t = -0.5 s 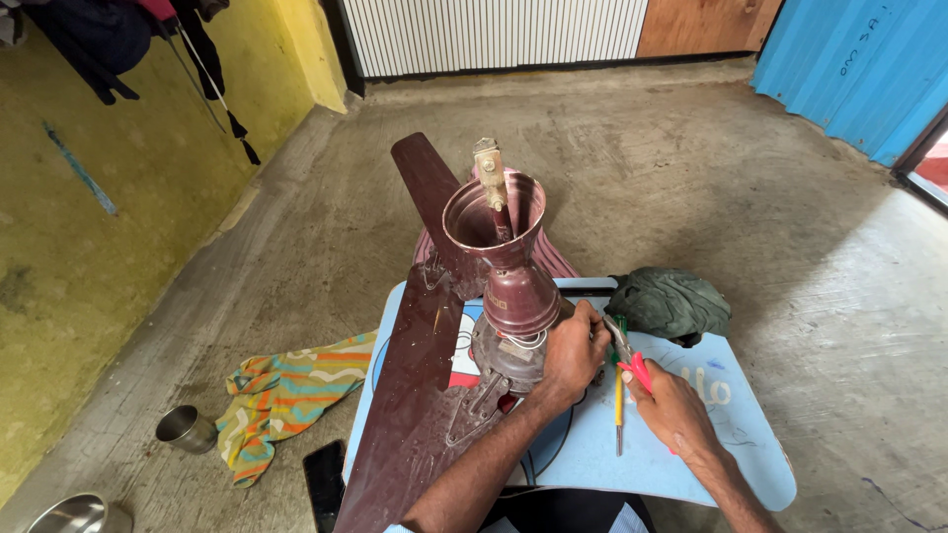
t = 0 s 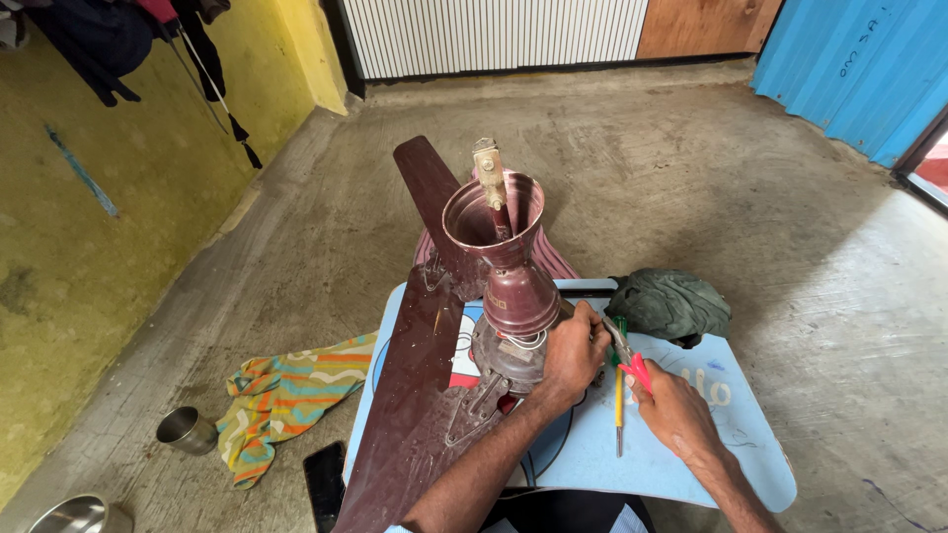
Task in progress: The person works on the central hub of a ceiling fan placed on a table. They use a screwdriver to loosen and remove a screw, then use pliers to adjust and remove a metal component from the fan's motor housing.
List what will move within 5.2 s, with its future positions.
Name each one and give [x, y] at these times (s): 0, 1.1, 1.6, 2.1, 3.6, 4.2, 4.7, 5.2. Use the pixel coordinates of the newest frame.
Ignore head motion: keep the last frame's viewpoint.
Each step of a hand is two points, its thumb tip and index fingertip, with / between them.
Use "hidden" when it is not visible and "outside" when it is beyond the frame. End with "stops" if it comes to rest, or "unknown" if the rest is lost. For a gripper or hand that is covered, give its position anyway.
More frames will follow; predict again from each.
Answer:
left hand: [606, 334]/[595, 327] [607, 317]/[602, 323] [598, 309]/[601, 326] stops

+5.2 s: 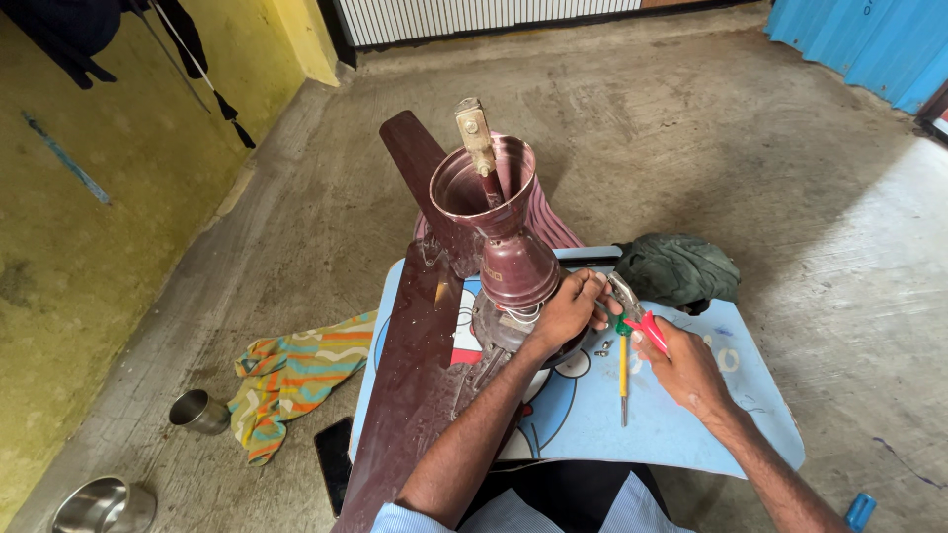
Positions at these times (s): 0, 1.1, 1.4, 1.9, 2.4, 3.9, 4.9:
right hand: [636, 335]/[642, 337] [623, 336]/[644, 344] [618, 336]/[636, 336] [632, 330]/[641, 334] [632, 329]/[638, 326] [634, 330]/[642, 317] [634, 328]/[643, 317]

